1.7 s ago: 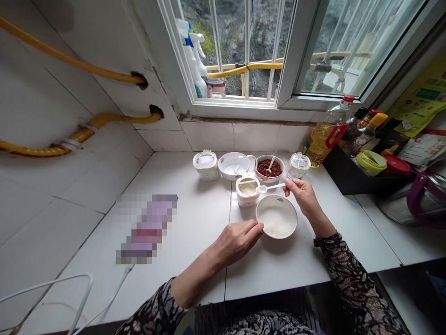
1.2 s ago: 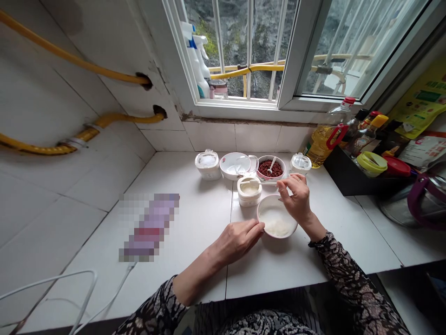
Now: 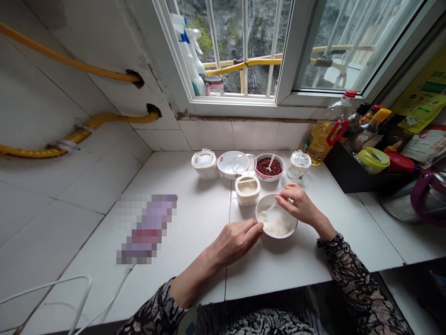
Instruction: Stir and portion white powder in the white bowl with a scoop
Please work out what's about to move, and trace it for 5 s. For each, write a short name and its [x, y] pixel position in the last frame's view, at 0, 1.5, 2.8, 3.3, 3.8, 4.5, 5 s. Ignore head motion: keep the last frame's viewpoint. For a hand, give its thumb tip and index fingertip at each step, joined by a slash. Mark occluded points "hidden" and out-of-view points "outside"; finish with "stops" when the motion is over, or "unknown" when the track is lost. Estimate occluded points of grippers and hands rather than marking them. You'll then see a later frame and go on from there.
small white plastic scoop: [271, 207] [266, 184] [269, 199] [268, 210] [270, 208] [272, 205] [272, 204]
right hand: [275, 197]/[282, 208] [274, 182]/[273, 189] [282, 187]/[286, 201] [273, 196]/[279, 209] [272, 204]/[276, 208] [279, 193]/[284, 204] [280, 191]/[285, 204]

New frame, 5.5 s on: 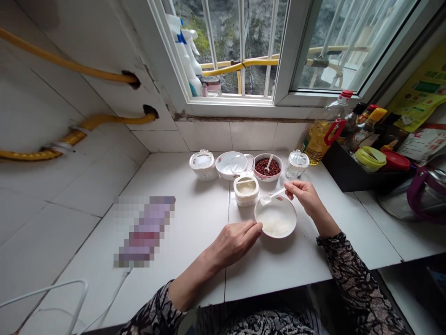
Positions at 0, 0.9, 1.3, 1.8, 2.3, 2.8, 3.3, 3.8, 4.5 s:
small white plastic scoop: [272, 196] [273, 201] [269, 210] [271, 205] [272, 203] [273, 201] [267, 176] [274, 191] [274, 207]
right hand: [283, 181]/[289, 196] [281, 188]/[284, 199] [272, 200]/[279, 210] [278, 191]/[283, 204] [278, 187]/[283, 201] [280, 185]/[287, 200] [279, 170]/[276, 180] [285, 178]/[286, 190] [280, 193]/[286, 207]

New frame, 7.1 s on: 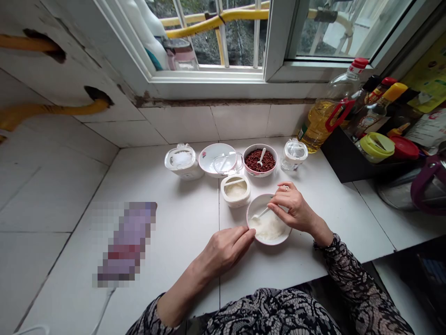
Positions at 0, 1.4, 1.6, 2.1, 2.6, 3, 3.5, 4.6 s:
small white plastic scoop: [263, 213] [249, 190] [258, 189] [269, 210] [268, 208] [269, 206] [267, 205] [255, 186]
right hand: [268, 204]/[271, 212] [263, 193]/[260, 197] [278, 189]/[275, 196] [274, 195]/[282, 208] [275, 192]/[281, 205] [277, 190]/[282, 203] [276, 190]/[280, 203] [272, 186]/[270, 194]

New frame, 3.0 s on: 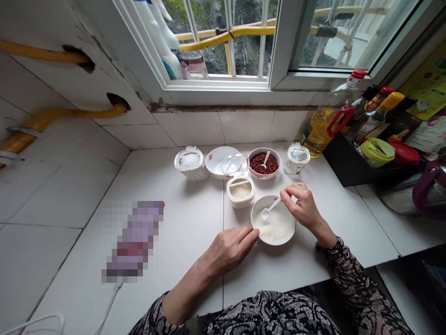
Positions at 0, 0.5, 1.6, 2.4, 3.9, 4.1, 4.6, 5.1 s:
small white plastic scoop: [272, 207] [271, 206] [260, 186] [268, 208] [285, 207] [278, 216] [269, 209] [272, 207]
right hand: [281, 192]/[286, 205] [280, 191]/[284, 205] [277, 186]/[275, 194] [278, 194]/[282, 207] [291, 197]/[297, 210] [284, 203]/[290, 216] [276, 200]/[281, 213] [283, 192]/[286, 207]

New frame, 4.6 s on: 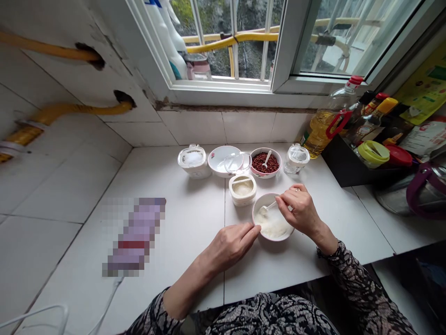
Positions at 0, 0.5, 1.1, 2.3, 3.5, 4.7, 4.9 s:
small white plastic scoop: [270, 206] [272, 204] [268, 181] [269, 207] [262, 183] [272, 205] [273, 203]
right hand: [277, 197]/[282, 209] [283, 190]/[286, 204] [284, 172]/[282, 186] [277, 195]/[282, 207] [274, 180]/[273, 187] [283, 189]/[288, 205] [283, 186]/[288, 203]

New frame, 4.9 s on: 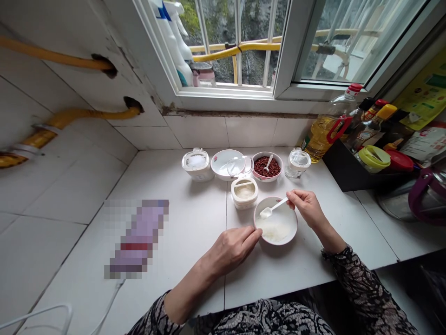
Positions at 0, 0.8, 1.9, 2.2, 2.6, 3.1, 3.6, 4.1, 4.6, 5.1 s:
small white plastic scoop: [275, 207] [268, 188] [270, 211] [270, 211] [271, 201] [257, 191] [274, 204] [273, 212] [275, 207] [269, 193]
right hand: [284, 190]/[289, 207] [285, 183]/[284, 194] [280, 199]/[284, 211] [281, 197]/[284, 210] [284, 186]/[288, 204] [266, 189]/[268, 198] [286, 192]/[288, 204] [280, 200]/[287, 213] [286, 192]/[290, 207] [281, 179]/[285, 196]

